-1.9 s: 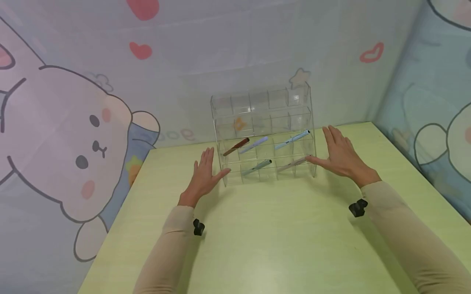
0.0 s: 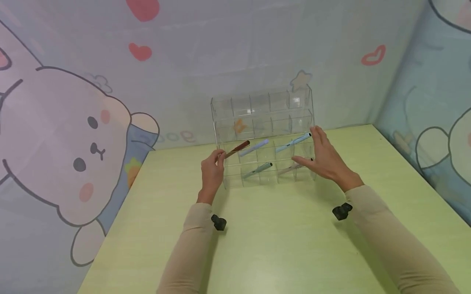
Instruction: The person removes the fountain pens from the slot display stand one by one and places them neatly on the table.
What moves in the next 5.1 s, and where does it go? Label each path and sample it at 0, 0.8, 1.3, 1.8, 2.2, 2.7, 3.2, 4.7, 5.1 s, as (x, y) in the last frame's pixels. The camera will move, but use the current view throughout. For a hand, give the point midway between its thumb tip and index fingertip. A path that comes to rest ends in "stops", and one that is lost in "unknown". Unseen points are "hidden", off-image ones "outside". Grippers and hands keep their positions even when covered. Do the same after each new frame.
light blue fountain pen: (294, 142) (294, 142) (294, 142) (294, 142) (294, 142) (301, 136) (304, 133) (287, 153) (283, 161)
right hand: (297, 142) (295, 141) (297, 138) (299, 137) (299, 139) (305, 132) (306, 127) (282, 136) (276, 142)

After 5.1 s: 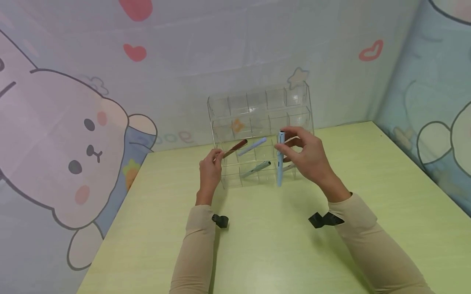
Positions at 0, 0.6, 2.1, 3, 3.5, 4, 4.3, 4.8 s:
light blue fountain pen: (280, 159) (270, 174) (255, 212) (255, 225) (256, 228) stops
right hand: (274, 140) (262, 154) (245, 189) (246, 201) (248, 208) (251, 207) (250, 208) (248, 188)

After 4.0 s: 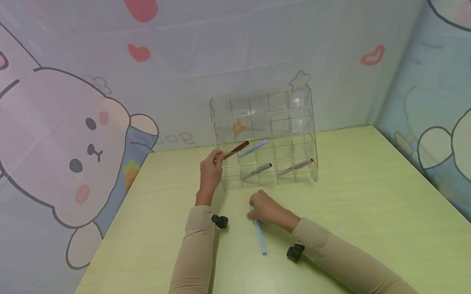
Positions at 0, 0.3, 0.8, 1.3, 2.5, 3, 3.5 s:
right hand: (252, 209) (250, 209) (249, 189) (256, 177) (263, 147) (259, 146) (256, 145)

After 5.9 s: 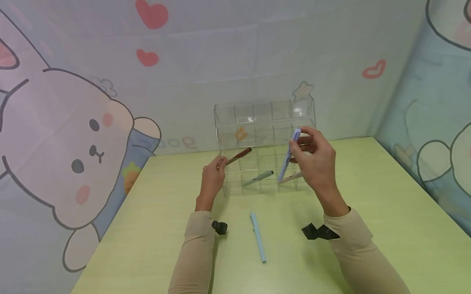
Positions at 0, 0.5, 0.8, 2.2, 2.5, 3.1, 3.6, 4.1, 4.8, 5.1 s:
lavender fountain pen: (289, 155) (284, 165) (280, 173) (267, 213) (264, 219) (262, 227) (263, 223) (262, 215) (261, 216) (265, 224)
right hand: (288, 138) (281, 146) (276, 151) (259, 189) (256, 197) (260, 201) (262, 199) (257, 194) (258, 195) (262, 201)

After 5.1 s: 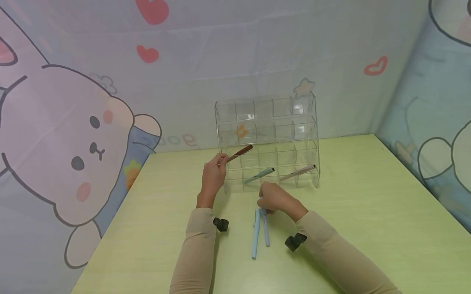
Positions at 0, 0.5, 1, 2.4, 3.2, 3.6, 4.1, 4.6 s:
lavender fountain pen: (266, 222) (266, 227) (265, 228) (265, 230) stops
right hand: (262, 199) (262, 204) (261, 205) (262, 210) (262, 208) (263, 206) (260, 197) (259, 176)

